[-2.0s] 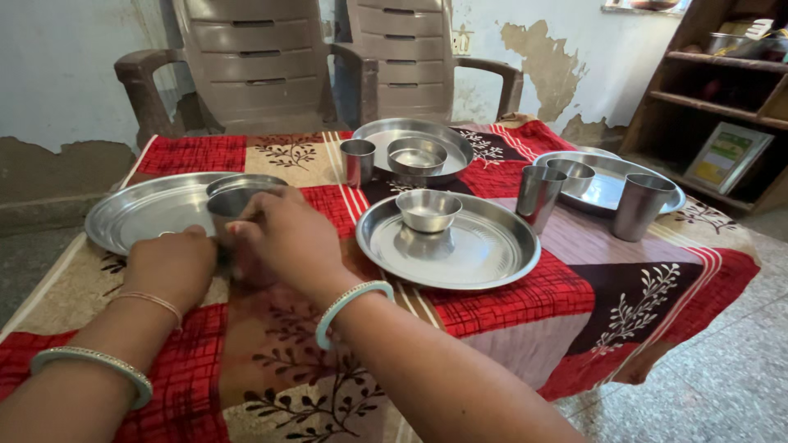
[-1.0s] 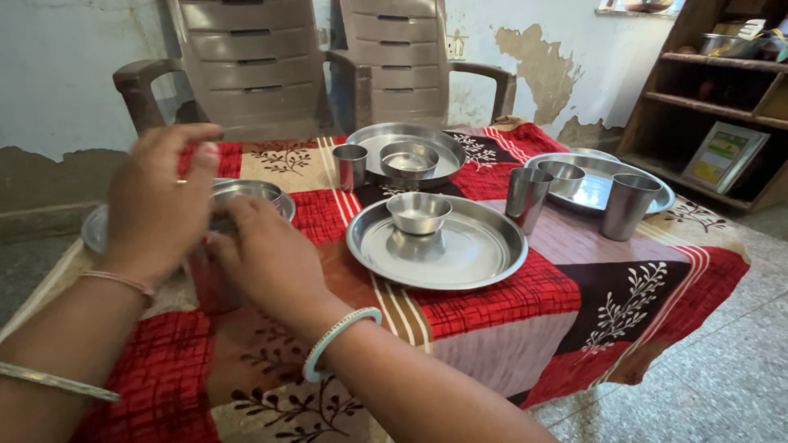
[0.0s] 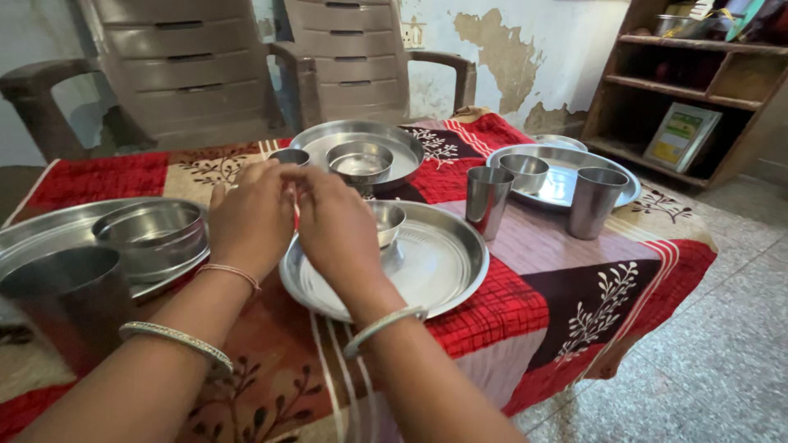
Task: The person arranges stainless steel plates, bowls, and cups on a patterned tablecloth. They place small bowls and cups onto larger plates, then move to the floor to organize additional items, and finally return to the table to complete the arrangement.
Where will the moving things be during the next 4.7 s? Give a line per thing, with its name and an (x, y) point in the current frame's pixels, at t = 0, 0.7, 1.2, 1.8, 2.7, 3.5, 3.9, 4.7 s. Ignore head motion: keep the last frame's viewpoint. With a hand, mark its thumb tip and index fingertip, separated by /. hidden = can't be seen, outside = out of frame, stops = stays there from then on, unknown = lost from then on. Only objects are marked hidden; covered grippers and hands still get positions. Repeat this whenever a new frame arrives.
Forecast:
deep steel plate: (357, 154) (357, 154) (357, 154) (357, 154) (355, 150) (361, 150) (348, 155) (299, 155)
wide shallow steel bowl: (359, 164) (359, 164) (359, 164) (359, 164) (350, 160) (354, 154) (342, 158) (297, 160)
left hand: (289, 191)/(290, 169) (307, 192)/(316, 181) (321, 177)/(323, 170) (320, 169)/(324, 167) (308, 182)/(303, 175) (298, 176)/(293, 167) (270, 168)/(270, 170) (219, 172)/(216, 165)
right hand: (301, 188)/(289, 173) (346, 211)/(328, 187) (360, 208)/(352, 181) (368, 215)/(358, 182) (371, 168)/(361, 161) (355, 185)/(346, 184) (345, 190)/(336, 188) (292, 195)/(305, 193)

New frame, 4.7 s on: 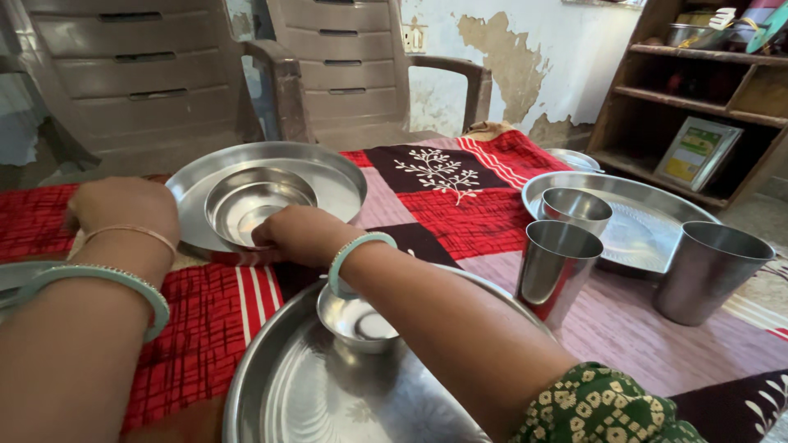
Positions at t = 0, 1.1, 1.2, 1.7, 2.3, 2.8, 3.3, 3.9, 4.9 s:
deep steel plate: (265, 197) (242, 195) (247, 203) stops
wide shallow steel bowl: (260, 207) (236, 212) (246, 221) stops
small steel cup: hidden (119, 239) (110, 229) (80, 229) stops
wide steel plate: (22, 281) (22, 281) (22, 281) (22, 281) outside outside outside outside outside
left hand: (143, 225)/(141, 211) (97, 246)/(93, 219) (79, 239)/(79, 232) (95, 271)/(93, 258) outside outside outside outside outside
right hand: (252, 260)/(272, 252) (270, 245)/(251, 225) (258, 243)/(237, 228) (115, 397)/(72, 372) (95, 413)/(89, 415) outside outside outside (29, 439)/(21, 428)

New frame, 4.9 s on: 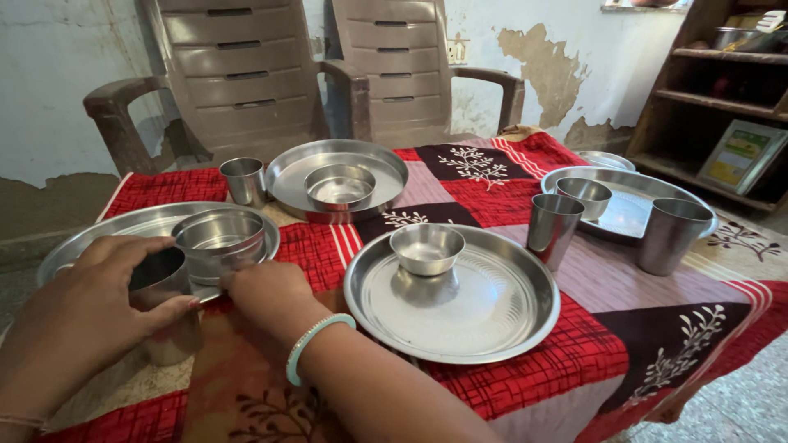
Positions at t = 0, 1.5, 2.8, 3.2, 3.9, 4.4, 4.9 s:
wide steel plate: (158, 250) (170, 300) stops
patterned steel plate: (452, 292) (452, 292) (398, 305) (383, 309) (368, 315) stops
left hand: (193, 305)/(161, 242) (437, 351)/(439, 275) (371, 404)/(381, 353) (350, 418)/(364, 362) (346, 434)/(352, 363) (384, 427)/(383, 338) (459, 349)/(453, 286)
right hand: (242, 291)/(233, 289) (455, 351)/(448, 303) (395, 405)/(399, 386) (380, 418)/(379, 394) (360, 431)/(367, 409) (391, 404)/(382, 377) (465, 331)/(458, 305)

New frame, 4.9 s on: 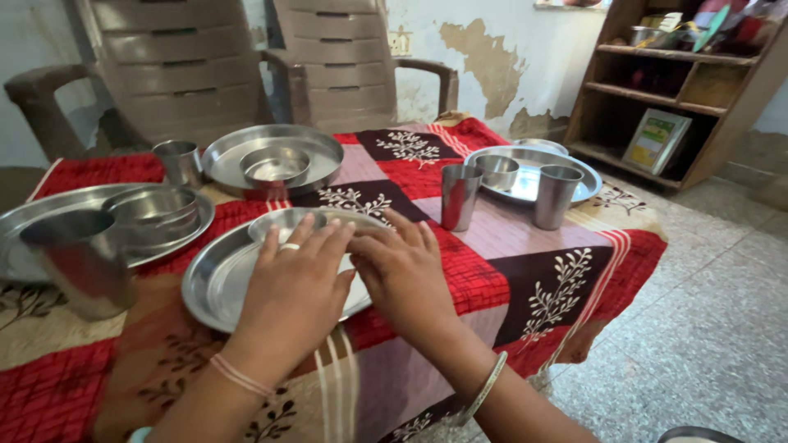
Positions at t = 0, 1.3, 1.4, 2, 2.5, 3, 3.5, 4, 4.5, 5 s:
patterned steel plate: (286, 271) (286, 271) (286, 271) (286, 271) (286, 271) (286, 271) (286, 271) (298, 274) (338, 267) (324, 259)
tall steel tumbler: (459, 197) (459, 197) (464, 194) (422, 183) (363, 203) (357, 221) (407, 218) stops
left hand: (350, 275)/(345, 225) (459, 233)/(456, 198) (460, 233)/(456, 197) (420, 226)/(415, 181) (371, 236)/(355, 178) (370, 254)/(354, 195) (391, 280)/(360, 207) (405, 299)/(375, 230) (438, 295)/(412, 233) (436, 279)/(421, 239)
right hand: (356, 262)/(351, 242) (458, 204)/(472, 181) (462, 200)/(474, 189) (432, 183)/(440, 183) (370, 202)/(382, 196) (368, 215)/(380, 209) (375, 251)/(392, 197) (401, 261)/(401, 239) (437, 256)/(435, 236) (432, 250)/(449, 206)

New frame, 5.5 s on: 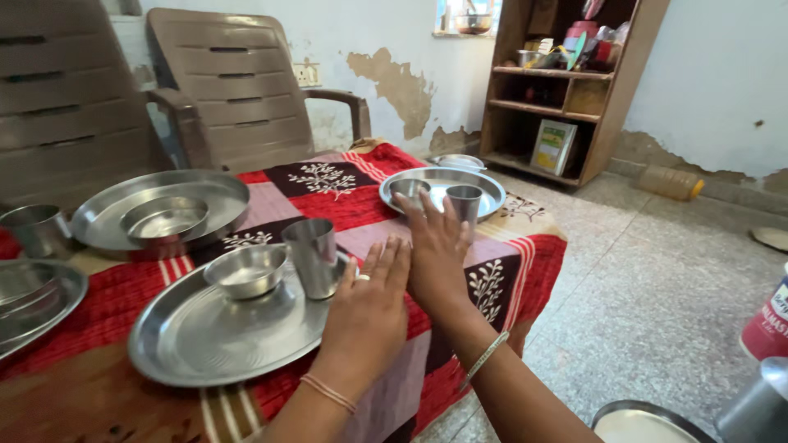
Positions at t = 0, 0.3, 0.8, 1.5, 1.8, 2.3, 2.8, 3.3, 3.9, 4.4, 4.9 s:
shiny steel plate: (443, 192) (443, 192) (443, 192) (440, 191) (435, 191) (423, 188) stops
tapered steel tumbler: (464, 207) (464, 207) (460, 209) (455, 207) (450, 205) (442, 200) (442, 199) (446, 204) stops
left hand: (397, 296)/(401, 244) (421, 253)/(423, 220) (431, 236)/(432, 231) (424, 216)/(423, 221) (419, 216)/(417, 222) (413, 210)/(411, 215) (407, 209)/(405, 214) (411, 205)/(409, 202) (398, 179)/(396, 167) (325, 181)/(320, 150) (274, 204)/(259, 168)
right hand: (405, 244)/(402, 198) (437, 229)/(468, 180) (444, 230)/(492, 176) (447, 229)/(475, 183) (442, 229)/(469, 184) (437, 223)/(458, 181) (434, 225)/(465, 178) (439, 211)/(471, 169) (424, 202)/(421, 180) (341, 175)/(338, 157) (307, 189)/(299, 179)

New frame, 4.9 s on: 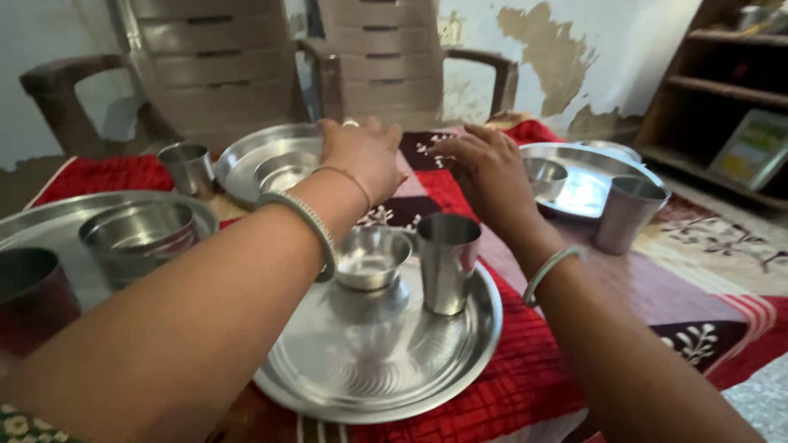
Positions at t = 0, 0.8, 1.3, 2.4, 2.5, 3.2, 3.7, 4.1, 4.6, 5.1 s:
deep steel plate: (273, 160) (273, 160) (273, 160) (290, 166) (290, 166) (352, 168) (360, 167) stops
wide shallow steel bowl: (287, 174) (287, 174) (287, 174) (285, 176) (286, 176) (342, 176) (350, 175) (353, 176) (341, 177) (341, 177)
left hand: (402, 177)/(391, 131) (353, 220)/(346, 198) (358, 238)/(335, 231) (325, 214)/(324, 207) (334, 217)/(328, 206) (388, 206)/(381, 210) (393, 212)/(384, 211) (399, 216)/(385, 213) (392, 214)/(380, 185) (400, 196)/(407, 161)
right hand: (446, 166)/(438, 151) (419, 184)/(410, 167) (417, 207)/(410, 191) (423, 220)/(410, 203) (422, 222)/(411, 205) (417, 226)/(408, 208) (416, 227)/(411, 205) (415, 231)/(409, 204) (412, 219)/(406, 210) (450, 183)/(433, 161)

